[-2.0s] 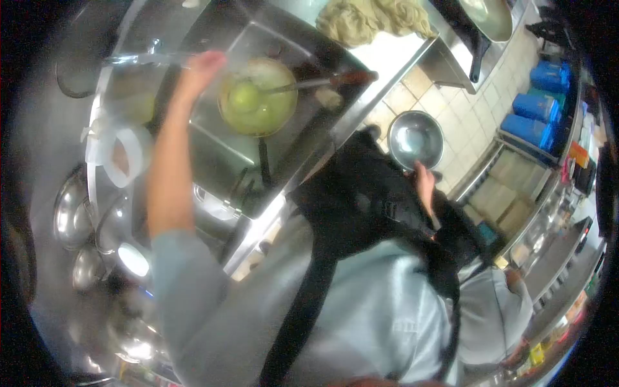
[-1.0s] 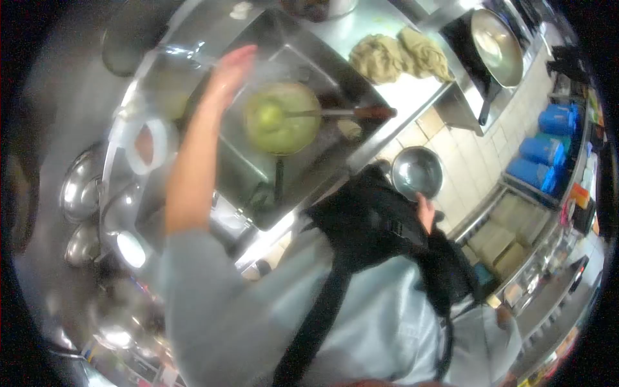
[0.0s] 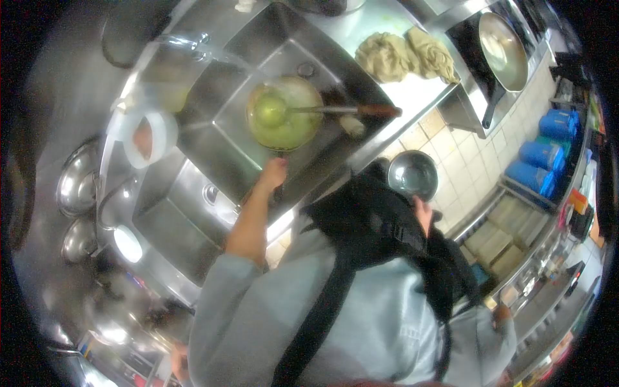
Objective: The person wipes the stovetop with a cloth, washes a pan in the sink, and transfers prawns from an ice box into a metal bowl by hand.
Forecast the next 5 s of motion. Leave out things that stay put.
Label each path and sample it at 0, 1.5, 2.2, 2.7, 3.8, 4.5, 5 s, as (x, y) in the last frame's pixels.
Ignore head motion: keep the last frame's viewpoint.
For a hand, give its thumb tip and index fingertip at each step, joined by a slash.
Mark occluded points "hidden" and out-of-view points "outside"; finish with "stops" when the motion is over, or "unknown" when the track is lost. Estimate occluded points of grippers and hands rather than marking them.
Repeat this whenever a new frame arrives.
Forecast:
steel mixing bowl: (412, 177) (408, 175) (416, 179) (446, 184) (494, 207) (549, 193) (555, 176)
left hand: (283, 168)/(285, 163) (241, 90)/(240, 84) (201, 37)/(212, 36) (187, 40)/(194, 35) (523, 167)/(522, 159) (576, 126)/(576, 122) (560, 114)/(556, 108)
right hand: (417, 196)/(413, 199) (414, 196)/(414, 196) (421, 200)/(417, 202) (444, 203)/(439, 201) (491, 220)/(486, 219) (546, 201)/(544, 201) (555, 180)/(554, 180)

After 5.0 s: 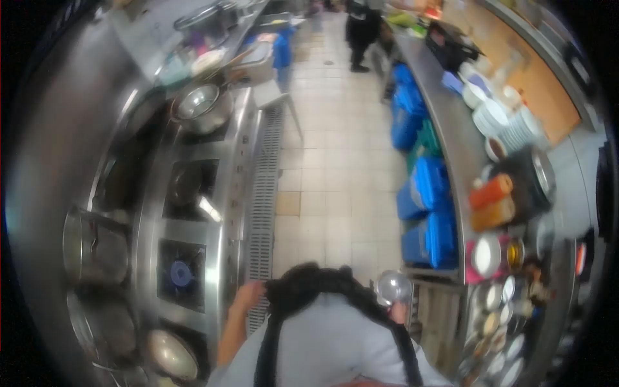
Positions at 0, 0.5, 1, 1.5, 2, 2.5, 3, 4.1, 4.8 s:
steel mixing bowl: (393, 289) (378, 132) (394, 133) (365, 51) (338, 37) (334, 30) (316, 11) outside outside
left hand: (266, 292)/(262, 285) (276, 242)/(274, 245) (293, 84)/(292, 87) (290, 111)/(289, 115) (281, 57)/(280, 61) (278, 36)/(276, 40) (287, 38)/(286, 40) (297, 5)/(297, 6) outside
right hand: (396, 297)/(393, 299) (386, 140)/(385, 145) (395, 139)/(393, 142) (371, 53)/(372, 57) (342, 37)/(342, 40) (338, 29)/(337, 32) (320, 10)/(322, 13) outside/(331, 1) outside

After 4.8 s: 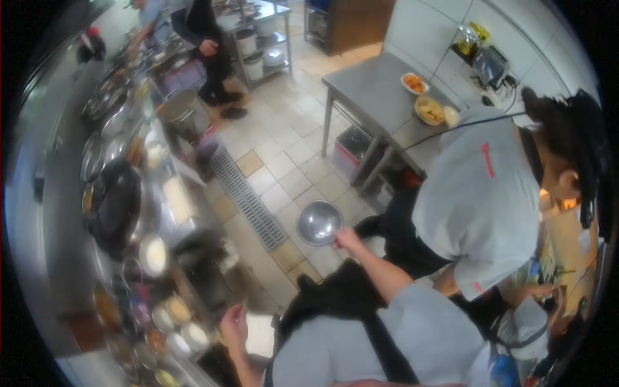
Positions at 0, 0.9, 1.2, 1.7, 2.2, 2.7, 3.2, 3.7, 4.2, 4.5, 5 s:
steel mixing bowl: (319, 223) (289, 94) (288, 66) (323, 54) (318, 23) (334, 17) (336, 10) outside outside outside outside
left hand: (242, 311)/(240, 308) (234, 167)/(237, 173) (214, 120)/(214, 123) (251, 51)/(250, 55) (253, 73)/(253, 75) (288, 5)/(288, 7) (293, 2)/(292, 3) outside outside outside (259, 3)/(257, 5)
right hand: (334, 230)/(334, 234) (299, 95)/(300, 101) (294, 68)/(295, 73) (323, 56)/(322, 59) (322, 24)/(322, 27) (333, 18)/(333, 20) (337, 11)/(336, 13) outside outside outside outside

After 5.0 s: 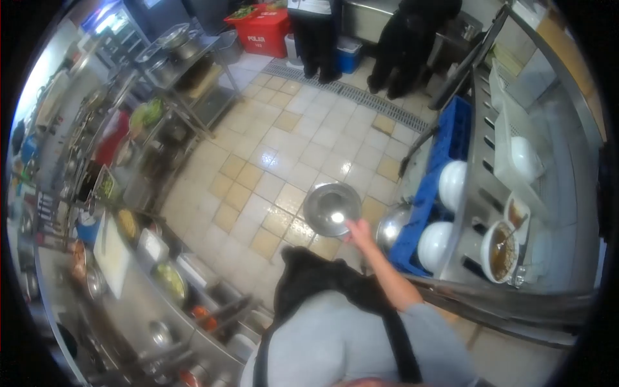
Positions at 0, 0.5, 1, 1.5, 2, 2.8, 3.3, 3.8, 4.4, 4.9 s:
steel mixing bowl: (333, 209) (337, 175) (355, 137) (328, 74) (296, 51) (302, 43) (292, 30) (323, 38) (310, 34) (309, 51)
left hand: (259, 330)/(259, 331) (197, 200)/(197, 201) (242, 133)/(243, 135) (231, 126)/(230, 132) (235, 48)/(234, 51) (227, 92)/(228, 95) (256, 18)/(256, 20) (279, 22)/(278, 24) (314, 24)/(315, 25) (329, 45)/(332, 44)
right hand: (349, 223)/(351, 229) (339, 190)/(338, 194) (353, 147)/(351, 151) (333, 78)/(333, 83) (301, 50)/(301, 55) (305, 43)/(304, 46) (294, 30)/(293, 33) (320, 37)/(318, 40) (310, 32)/(308, 33) (308, 48)/(307, 50)

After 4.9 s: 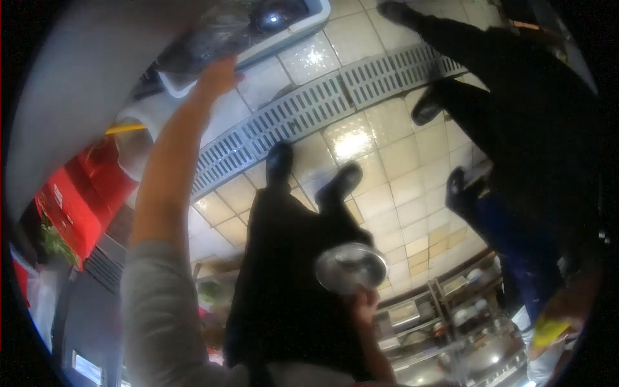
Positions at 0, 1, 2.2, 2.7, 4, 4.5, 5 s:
steel mixing bowl: (351, 269) (356, 253) (363, 239) (346, 195) (334, 177) (328, 177) (327, 174)
blue and white ice box: (242, 39) (256, 105) (260, 111) stops
small steel bowl: (277, 15) (277, 15) (240, 141) (251, 136) stops
handful of raw prawns: hidden hidden (296, 98) (296, 98) (325, 154) stops
left hand: (241, 76)/(234, 56) (269, 156)/(263, 144) (244, 161)/(239, 149) (292, 119)/(293, 113) (307, 173)/(314, 155) (289, 79)/(288, 62) (291, 98)/(287, 85)
right hand: (358, 285)/(357, 282) (363, 268)/(360, 263) (367, 253)/(362, 252) (356, 214)/(350, 215) (343, 197)/(339, 197) stops

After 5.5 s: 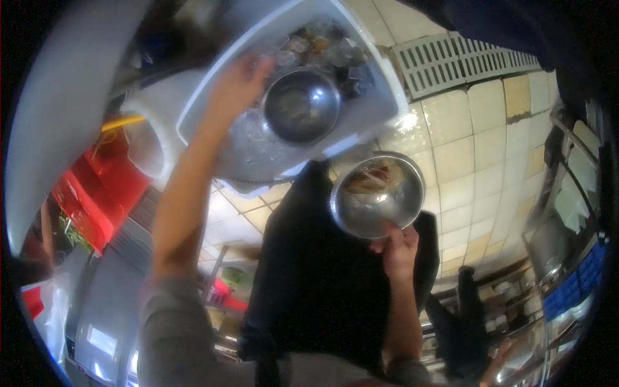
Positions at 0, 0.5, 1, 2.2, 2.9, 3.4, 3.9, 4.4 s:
steel mixing bowl: (377, 195) (370, 190) (360, 199) (349, 201) (350, 201) (351, 200) (350, 201) (355, 199)
small steel bowl: (301, 106) (329, 81) (329, 81) (329, 81) (337, 71) (222, 100) (258, 107) (231, 113)
handful of raw prawns: (373, 178) (361, 171) (353, 182) (337, 186) (340, 184) stops
clear bag of pale seafood: (265, 96) (265, 96) (267, 111) (284, 86) stops
left hand: (272, 64)/(256, 55) (241, 129)/(221, 114) (250, 127)/(239, 106) (261, 119)/(247, 113) (326, 54)/(317, 40) (209, 128)/(199, 117) (253, 123)/(232, 96) (229, 135)/(219, 105)
right hand: (389, 223)/(384, 224) (382, 217)/(378, 218) (375, 225)/(371, 223) (360, 225)/(358, 229) (359, 223)/(356, 225) (361, 224)/(357, 225) (360, 224)/(356, 224) (366, 224)/(361, 223)

